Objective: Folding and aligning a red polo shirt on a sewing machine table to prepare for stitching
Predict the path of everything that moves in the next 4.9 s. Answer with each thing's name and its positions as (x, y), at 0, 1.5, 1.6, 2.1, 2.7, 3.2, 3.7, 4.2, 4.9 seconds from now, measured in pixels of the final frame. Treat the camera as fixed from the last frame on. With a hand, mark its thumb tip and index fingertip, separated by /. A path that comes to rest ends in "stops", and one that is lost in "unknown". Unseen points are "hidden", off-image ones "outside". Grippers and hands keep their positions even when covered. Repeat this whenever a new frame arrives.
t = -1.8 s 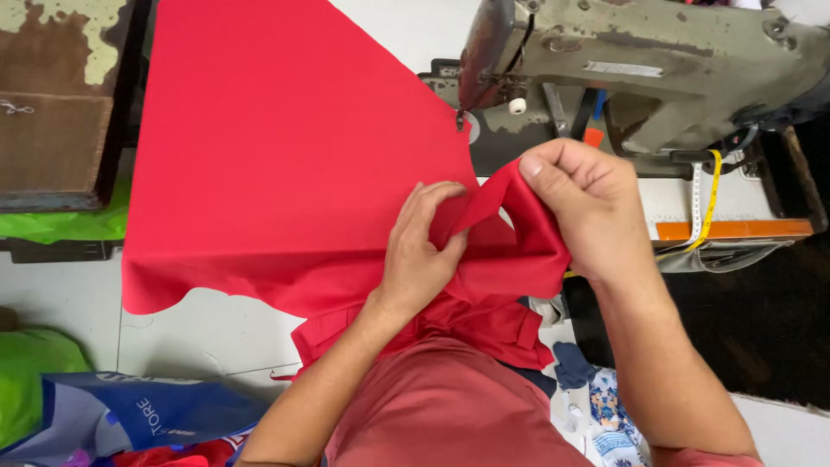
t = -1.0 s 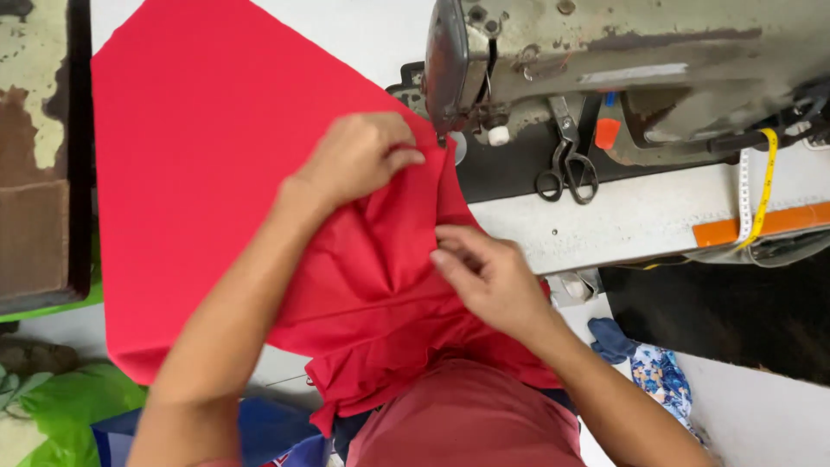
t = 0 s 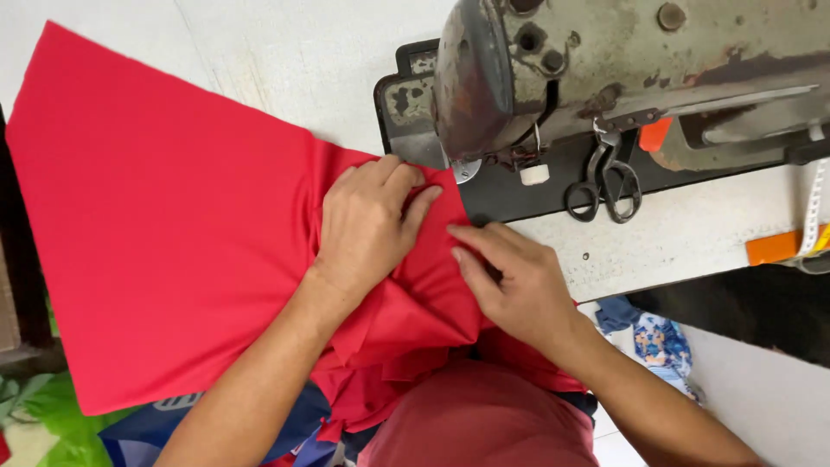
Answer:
red polo shirt: (266, 246) (262, 250) (263, 250) (269, 249) (271, 254) (280, 258) (294, 275) (297, 279) (289, 261)
left hand: (435, 190)/(419, 188) (434, 185)/(423, 191) (437, 169)/(426, 179) (447, 180)/(428, 169) (457, 195)/(429, 176) (459, 203)/(432, 185) (487, 293)/(465, 251) (482, 281)/(468, 275) (478, 285)/(464, 250)
right hand: (454, 251)/(446, 234) (452, 262)/(443, 212) (456, 252)/(448, 202) (475, 185)/(473, 145) (626, 139)/(620, 136) (774, 149)/(767, 139) (510, 297)/(499, 265) (506, 300)/(492, 252) (492, 301)/(478, 252)

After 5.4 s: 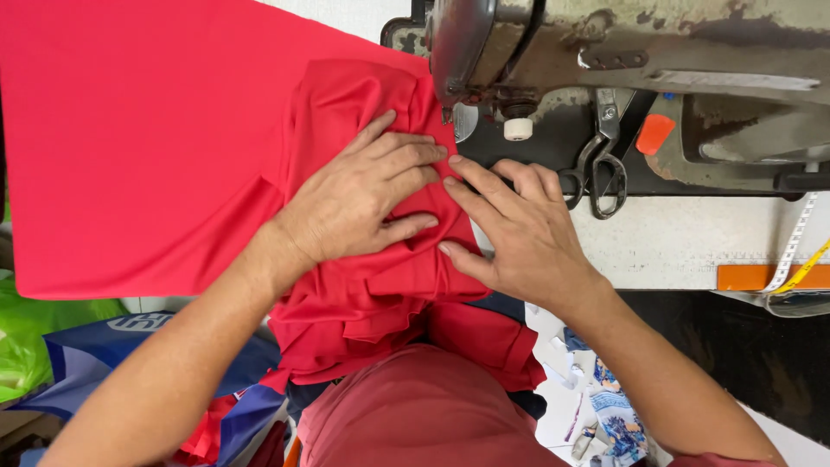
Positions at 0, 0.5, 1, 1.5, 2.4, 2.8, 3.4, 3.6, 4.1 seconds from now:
red polo shirt: (259, 162) (264, 183) (269, 191) (261, 176) (263, 172) (276, 185) (272, 183) (276, 181) (289, 174)
left hand: (435, 221)/(441, 175) (436, 256)/(427, 200) (449, 233)/(443, 221) (434, 231)/(434, 214) (345, 196)/(316, 139) (257, 158)/(204, 57) (392, 219)/(399, 221) (419, 233)/(415, 181) (441, 225)/(415, 213)
right hand: (443, 240)/(449, 183) (450, 264)/(460, 199) (456, 272)/(464, 226) (446, 264)/(463, 220) (484, 277)/(496, 249) (444, 338)/(431, 319) (456, 279)/(463, 232) (457, 285)/(459, 230) (452, 284)/(447, 223)

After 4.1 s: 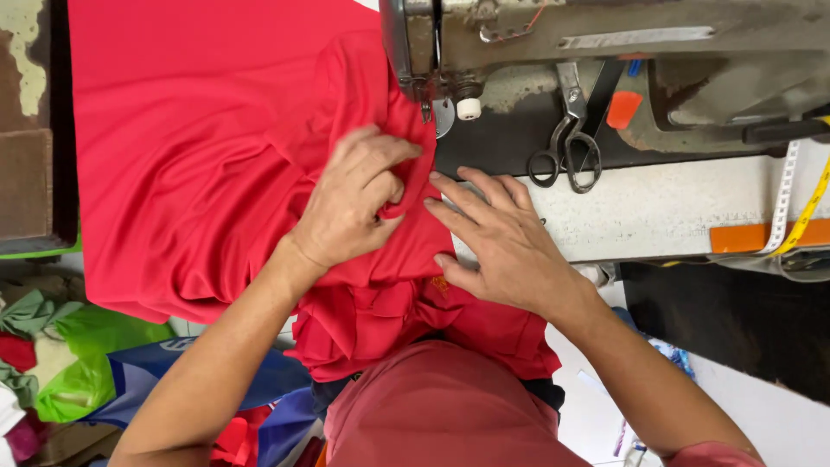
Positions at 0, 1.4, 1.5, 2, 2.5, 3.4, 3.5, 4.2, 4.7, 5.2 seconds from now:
red polo shirt: (283, 169) (270, 160) (268, 158) (270, 165) (266, 157) (265, 172) (265, 172) (263, 163) (244, 171) (253, 184)
left hand: (415, 201)/(394, 194) (419, 174)/(414, 156) (416, 172)/(413, 157) (429, 182)/(424, 167) (424, 170)/(417, 162) (424, 196)/(419, 184) (425, 197)/(419, 185) (424, 183)/(420, 172) (422, 181)/(415, 154) (260, 192)/(199, 144)
right hand: (437, 259)/(425, 202) (430, 235)/(427, 177) (431, 235)/(427, 177) (432, 248)/(428, 193) (427, 239)/(425, 181) (435, 252)/(428, 197) (435, 251)/(427, 196) (427, 237)/(426, 186) (416, 228)/(417, 173) (449, 298)/(457, 312)

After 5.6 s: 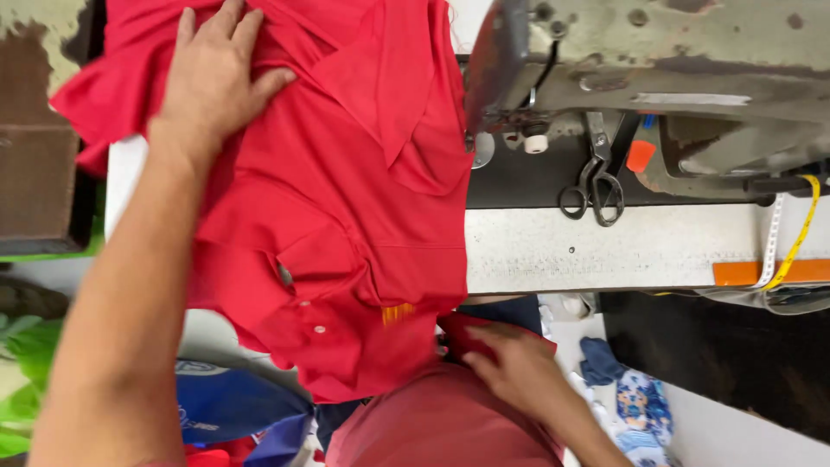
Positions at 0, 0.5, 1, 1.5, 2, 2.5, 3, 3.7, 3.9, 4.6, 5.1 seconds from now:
red polo shirt: (311, 169) (316, 167) (326, 166) (323, 168) (315, 167) (318, 164) (320, 167) (312, 168) (330, 176) (340, 160) (355, 176)
left hand: (292, 73)/(262, 14) (435, 219)/(426, 216) (457, 216)/(453, 207) (459, 226)/(458, 220) (459, 222)/(463, 217) (471, 216)/(466, 210) (471, 215)/(466, 212) (470, 174)/(467, 173) (472, 173)/(469, 171) (464, 170)/(465, 163) (474, 202)/(474, 195)
right hand: (469, 349)/(461, 332) (465, 277)/(467, 239) (468, 278)/(469, 239) (469, 277)/(469, 236) (466, 273)/(468, 232) (468, 276)/(467, 240) (468, 274)/(472, 236) (386, 339)/(401, 330) (412, 370)/(423, 382) (499, 241)/(494, 201) (493, 247)/(493, 202)

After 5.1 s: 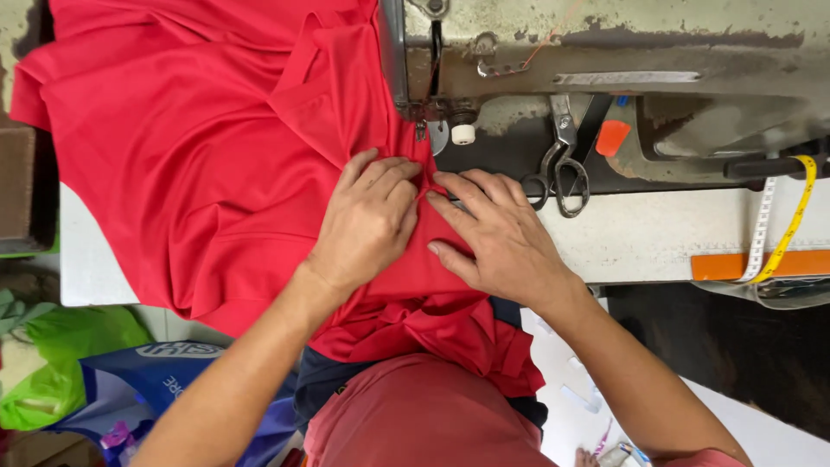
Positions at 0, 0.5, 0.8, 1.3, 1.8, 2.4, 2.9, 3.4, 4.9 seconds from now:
red polo shirt: (279, 175) (268, 171) (268, 171) (266, 182) (268, 185) (261, 183) (262, 172) (247, 200) (268, 211)
left hand: (412, 198)/(412, 191) (405, 190)/(401, 190) (393, 174)/(387, 161) (408, 201)/(403, 200) (417, 195)/(406, 200) (416, 200)/(405, 198) (405, 175)/(399, 174) (275, 243)/(231, 202) (298, 351)/(287, 332)
right hand: (433, 245)/(433, 198) (423, 240)/(424, 192) (425, 247)/(426, 198) (429, 251)/(424, 202) (428, 251)/(425, 202) (420, 249)/(418, 198) (402, 227)/(412, 175) (449, 317)/(452, 309) (400, 323)/(418, 282)

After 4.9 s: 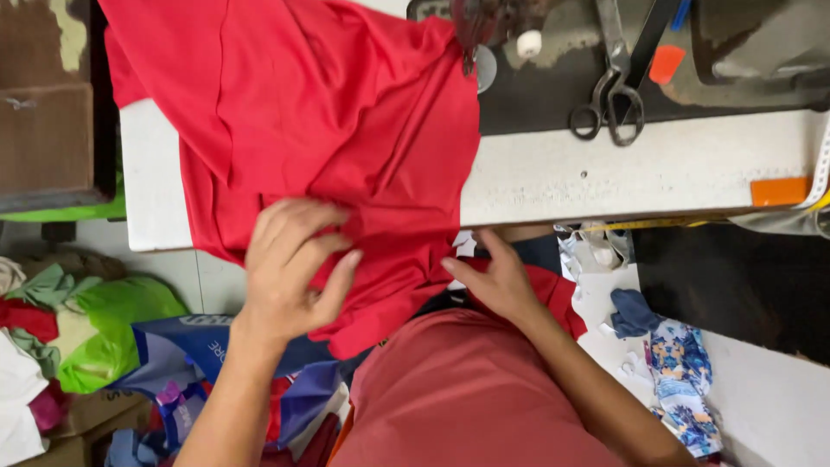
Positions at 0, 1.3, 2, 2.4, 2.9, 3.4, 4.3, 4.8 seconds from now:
red polo shirt: (318, 149) (318, 149) (319, 127) (315, 124) (316, 123) (316, 128) (310, 124) (308, 109)
left hand: (366, 263)/(354, 246) (471, 195)/(447, 133) (433, 138)/(450, 137) (431, 167)/(436, 145) (441, 159)/(469, 120) (432, 145)/(453, 134) (440, 189)/(448, 148) (446, 156)/(450, 116)
right hand: (445, 262)/(461, 224) (463, 198)/(463, 189) (463, 198)/(476, 130) (456, 204)/(467, 125) (463, 196)/(470, 125) (464, 201)/(477, 125) (461, 198)/(471, 138) (461, 174)/(470, 107)

